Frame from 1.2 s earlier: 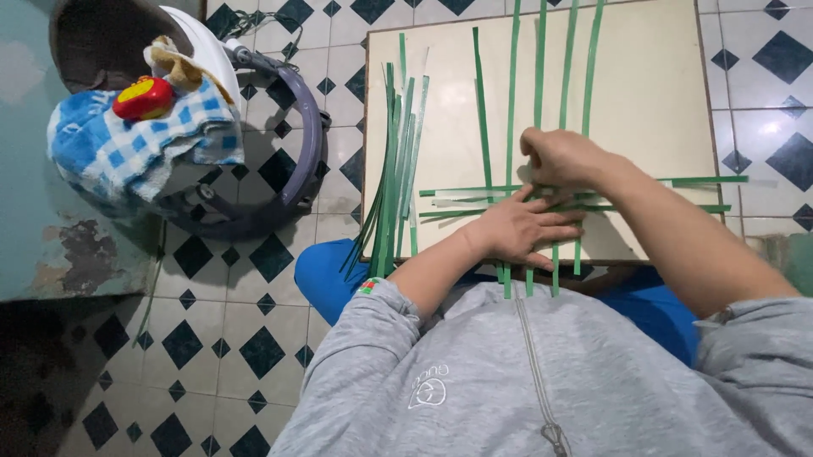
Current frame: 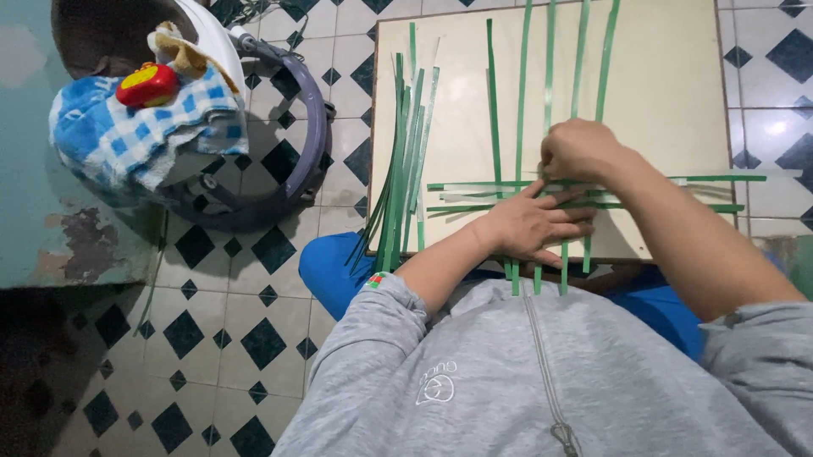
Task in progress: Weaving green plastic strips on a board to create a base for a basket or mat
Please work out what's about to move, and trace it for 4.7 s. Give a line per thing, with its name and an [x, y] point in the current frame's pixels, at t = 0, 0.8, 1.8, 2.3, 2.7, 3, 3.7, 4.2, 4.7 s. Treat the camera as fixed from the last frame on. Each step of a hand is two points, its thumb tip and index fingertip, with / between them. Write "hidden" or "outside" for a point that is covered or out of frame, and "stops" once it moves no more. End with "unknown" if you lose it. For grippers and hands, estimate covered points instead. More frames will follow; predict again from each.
pale translucent plastic strip: [667, 173] [643, 170] [638, 170] [636, 169] [624, 161] [615, 155] [602, 171] [596, 171] [595, 173]
long green plastic strip: [600, 114] [600, 114] [600, 114] [600, 114] [600, 114] [600, 114] [600, 114] [600, 114] [585, 128]
right hand: [548, 173]/[549, 169] [513, 174]/[515, 172] [513, 172]/[520, 172] [514, 172]/[518, 174] [512, 172]/[514, 171] [495, 172]/[496, 174] [564, 159]/[558, 155] [577, 168]/[574, 163] [588, 144]/[596, 130]

